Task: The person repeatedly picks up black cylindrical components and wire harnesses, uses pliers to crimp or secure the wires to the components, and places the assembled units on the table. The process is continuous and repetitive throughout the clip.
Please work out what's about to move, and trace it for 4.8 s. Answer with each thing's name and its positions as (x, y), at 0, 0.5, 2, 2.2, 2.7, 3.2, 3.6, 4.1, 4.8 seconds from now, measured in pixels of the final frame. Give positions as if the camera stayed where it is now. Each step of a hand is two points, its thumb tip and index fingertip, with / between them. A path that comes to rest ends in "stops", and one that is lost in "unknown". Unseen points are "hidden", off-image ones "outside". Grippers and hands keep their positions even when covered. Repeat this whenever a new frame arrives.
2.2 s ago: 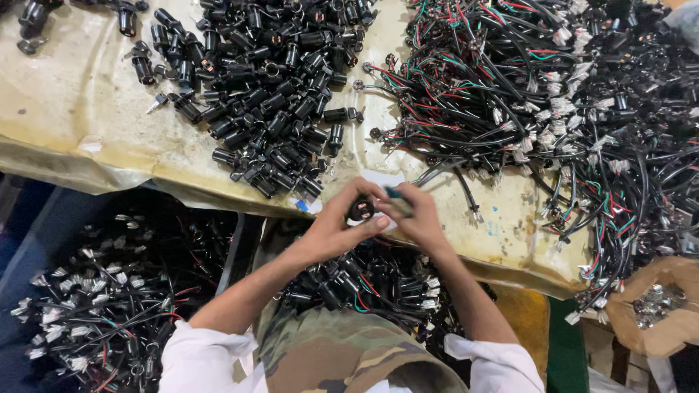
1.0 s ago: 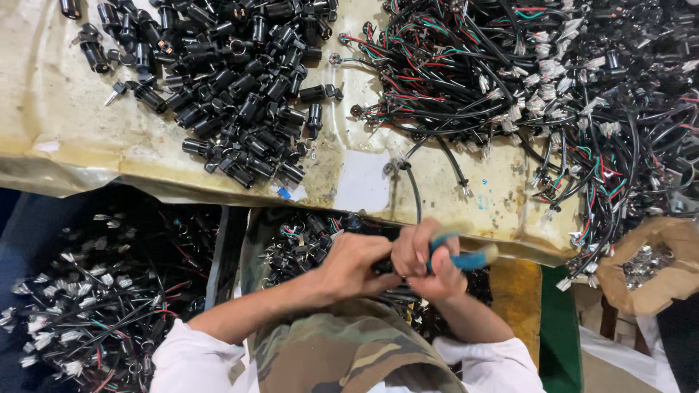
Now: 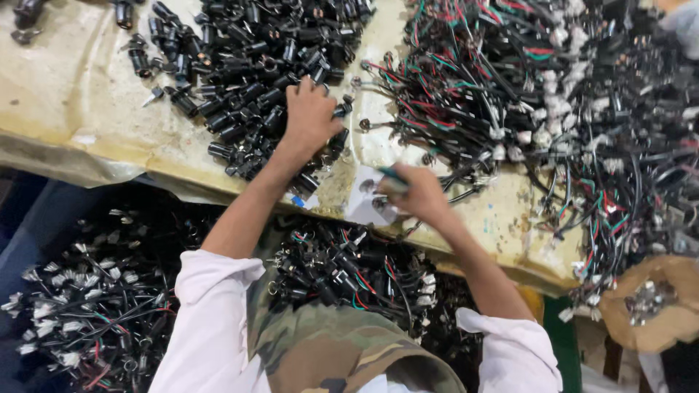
blue-handled pliers: (392, 181) (464, 130) (443, 250) (399, 256) (474, 282) (484, 289) (411, 158) (380, 181) (375, 196)
black cylindrical switch: (337, 110) (332, 167) (377, 246) (370, 264) (393, 292) (407, 270) (388, 256) hidden hidden
black wire harness: (457, 196) (418, 203) hidden (364, 195) (393, 220) (412, 224) (415, 316) hidden hidden
black cylindrical switch: (333, 133) (333, 133) (333, 133) (333, 133) (333, 133) (333, 133) (333, 133) (332, 132) (345, 172)
black wire harness: hidden (430, 198) (430, 198) (430, 198) (430, 198) (430, 198) (406, 158) (438, 165) (438, 165)
black wire harness: hidden hidden (455, 184) (455, 184) (455, 184) (455, 184) hidden hidden (434, 165)
left hand: (335, 128)/(328, 114) (354, 177)/(335, 153) (383, 267)/(391, 246) (380, 284)/(381, 271) (403, 316)/(391, 296) (406, 289)/(403, 276) (357, 307)/(378, 295) (347, 153)/(336, 140) (361, 184)/(345, 159)
right hand: (389, 195)/(388, 182) (464, 101)/(456, 109) (418, 250)/(419, 237) (374, 258)/(377, 246) (511, 301)/(454, 300) (507, 303)/(464, 292) (409, 164)/(424, 160) (380, 182)/(383, 168) (386, 208)/(383, 187)

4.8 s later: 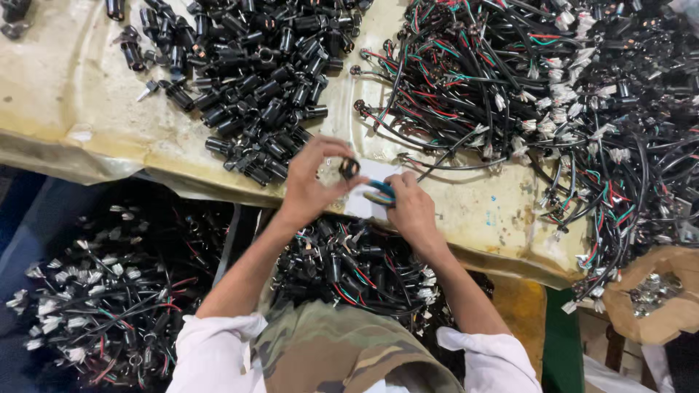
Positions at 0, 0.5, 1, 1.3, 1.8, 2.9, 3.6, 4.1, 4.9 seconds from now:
blue-handled pliers: (379, 191) (408, 193) (406, 229) (466, 254) (449, 192) (388, 207) (409, 223) (457, 271) (460, 105)
black cylindrical switch: (348, 168) (364, 210) (372, 239) (394, 286) (345, 298) hidden hidden hidden hidden
black wire harness: (453, 167) (453, 167) (453, 167) (453, 167) (453, 167) (447, 175) (388, 181) (390, 214) (393, 317)
black wire harness: (439, 160) (442, 183) (406, 189) (416, 215) (372, 318) hidden hidden hidden hidden
black cylindrical switch: hidden hidden hidden hidden hidden (367, 181) (369, 237) (386, 284) (360, 278)
left hand: (365, 180)/(348, 154) (382, 226)/(383, 214) (386, 250)/(385, 233) (400, 297)/(397, 283) (346, 329)/(369, 317) (364, 191)/(368, 159) (385, 248)/(377, 238) (406, 299)/(391, 282) (343, 318)/(371, 306)
right hand: (390, 203)/(387, 181) (394, 207)/(402, 192) (380, 218)/(396, 214) (513, 269)/(455, 265) (408, 191)/(426, 189) (379, 208)/(390, 198) (377, 224)/(401, 218) (459, 284)/(429, 279) (432, 116)/(437, 104)

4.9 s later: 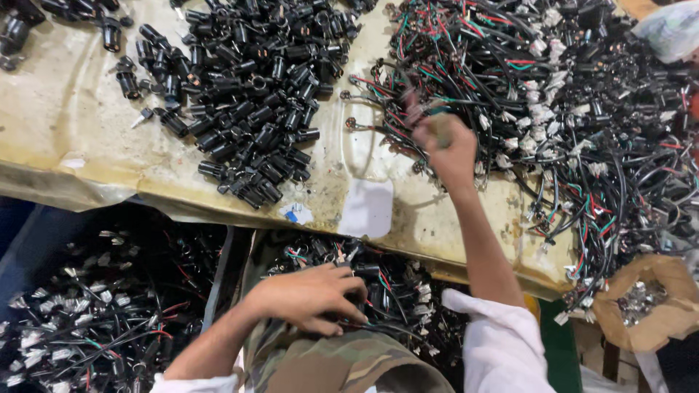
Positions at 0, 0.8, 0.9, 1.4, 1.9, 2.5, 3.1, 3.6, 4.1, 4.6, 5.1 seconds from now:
blue-handled pliers: (439, 129) (432, 225) (431, 222) (437, 226) (438, 220) (475, 191) (384, 225) (436, 228) (369, 219) (381, 223) (415, 261)
black wire harness: (413, 107) (474, 229) (480, 231) (486, 230) (492, 221) (465, 211) (437, 201) (427, 203) (419, 204) (425, 196) (383, 205)
black wire harness: hidden (386, 138) (423, 130) hidden hidden hidden hidden hidden hidden hidden hidden
bunch of wire harnesses: hidden (469, 121) (469, 121) (470, 129) (455, 166) (449, 148) stops
black cylindrical switch: hidden hidden hidden hidden hidden hidden hidden (326, 132) (345, 194) (343, 203) (370, 267)
left hand: (336, 338)/(363, 325) (392, 151)/(383, 147) (404, 161)/(402, 153) (508, 129)/(487, 111) (501, 149)/(479, 140) (337, 169)/(322, 143) (334, 151)/(311, 118) (340, 143)/(330, 119) (343, 201)/(356, 189) (351, 210)/(357, 200) (384, 289)/(380, 269)
right hand: (413, 139)/(418, 129) (435, 228)/(437, 209) (434, 233)/(437, 212) (435, 222)/(442, 212) (436, 220)/(440, 206) (474, 189)/(475, 177) (381, 232)/(382, 209) (444, 199)/(438, 201) (370, 232)/(372, 205) (378, 225)/(385, 214) (376, 270)/(381, 259)

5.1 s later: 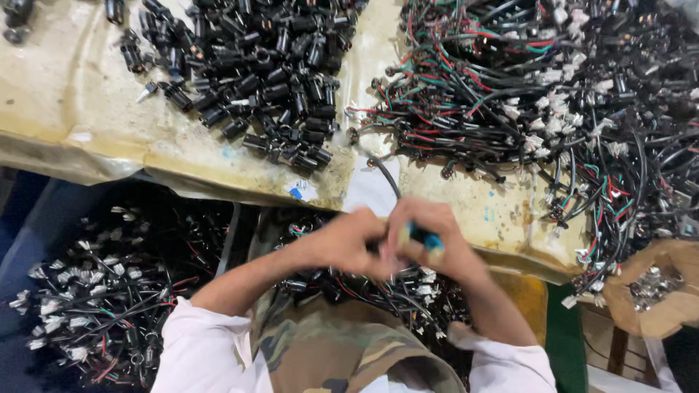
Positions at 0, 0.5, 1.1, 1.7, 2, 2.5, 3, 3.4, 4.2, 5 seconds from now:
blue-handled pliers: (422, 240) (469, 293) (474, 256) (492, 263) (447, 138) (399, 164) (594, 182) (375, 189) (398, 243) (499, 247)
black wire harness: (390, 181) (403, 223) (411, 233) (401, 233) (368, 323) hidden hidden hidden hidden hidden
black cylindrical switch: (375, 245) (386, 290) (396, 300) (401, 291) (338, 303) hidden hidden hidden hidden hidden
black cylindrical switch: hidden hidden hidden hidden hidden hidden (322, 129) (340, 191) (366, 254) (366, 280)
black wire harness: hidden hidden hidden hidden hidden hidden hidden (396, 156) (388, 181) (414, 241)
left hand: (388, 267)/(384, 247) (408, 311)/(403, 281) (410, 314)/(395, 298) (413, 300)/(402, 287) (360, 327)/(377, 317) (331, 152)/(323, 140) (334, 138)/(318, 122) (365, 204)/(355, 180) (369, 270)/(369, 255) (369, 303)/(376, 285)
right hand: (381, 248)/(386, 237) (485, 304)/(443, 303) (521, 241)/(470, 270) (518, 253)/(472, 274) (421, 149)/(428, 163) (389, 176)/(388, 171) (514, 193)/(515, 181) (376, 199)/(380, 179) (376, 266)/(376, 248) (504, 248)/(471, 248)

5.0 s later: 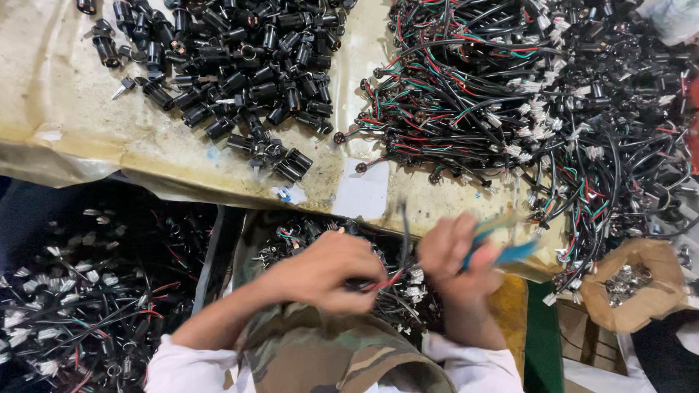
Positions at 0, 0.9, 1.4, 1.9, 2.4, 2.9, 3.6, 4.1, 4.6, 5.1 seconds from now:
blue-handled pliers: (489, 247) (443, 227) (375, 196) (415, 202) (408, 229) (428, 244) (481, 269) (431, 153) (515, 179) (367, 198)
black cylindrical switch: hidden hidden (321, 131) (319, 125) (357, 183) (371, 248) (396, 296) (363, 279) hidden hidden
black wire harness: hidden hidden hidden hidden (403, 180) (396, 258) (424, 223) (385, 311) hidden hidden
left hand: (362, 305)/(368, 288) (326, 141)/(329, 135) (309, 135)/(312, 126) (317, 139)/(321, 120) (361, 200)/(359, 175) (380, 262)/(394, 240) (408, 311)/(394, 293) (343, 321)/(373, 308) (329, 121)/(328, 99) (360, 183)/(348, 161)
right hand: (494, 248)/(461, 248) (412, 212)/(418, 214) (389, 211)/(387, 190) (391, 205)/(403, 198) (378, 233)/(391, 227) (400, 242)/(414, 234) (504, 281)/(457, 288) (415, 165)/(429, 152) (483, 153)/(477, 167) (367, 210)/(370, 186)

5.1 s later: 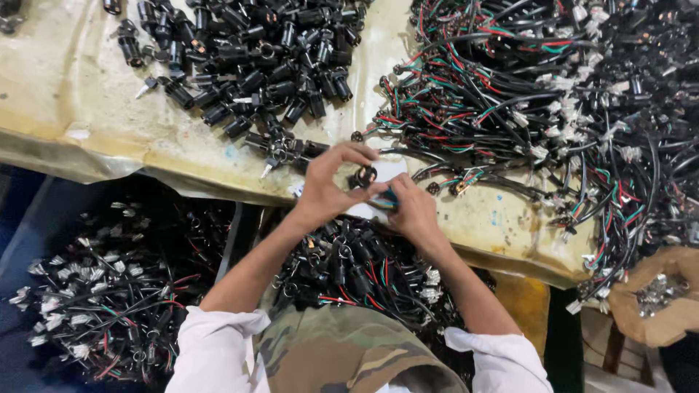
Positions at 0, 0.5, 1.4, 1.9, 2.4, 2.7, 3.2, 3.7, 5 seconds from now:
blue-handled pliers: (386, 198) (508, 251) (415, 258) (493, 288) (367, 120) (551, 147) (375, 209) (387, 213) (522, 260)
black cylindrical switch: (363, 177) (374, 208) (373, 250) (404, 294) (372, 278) hidden hidden hidden hidden
black wire harness: (431, 171) (477, 178) (424, 200) (436, 224) (398, 300) hidden hidden hidden hidden
black cylindrical switch: hidden hidden hidden hidden hidden hidden (351, 144) (360, 202) (381, 283)
black wire harness: hidden hidden hidden hidden hidden hidden (389, 150) (392, 146) (408, 232)
left hand: (380, 185)/(369, 161) (368, 212)/(385, 216) (387, 272)/(394, 252) (424, 310)/(406, 290) (350, 316)/(385, 292) (337, 202)/(341, 174) (343, 148)/(349, 133) (376, 219)/(376, 205) (384, 304)/(382, 287)
right hand: (385, 209)/(389, 186) (452, 232)/(469, 225) (390, 236)/(404, 230) (505, 303)/(459, 300) (351, 137)/(374, 121) (488, 110)/(509, 113) (375, 218)/(381, 206) (383, 217)/(382, 199) (529, 260)/(492, 259)

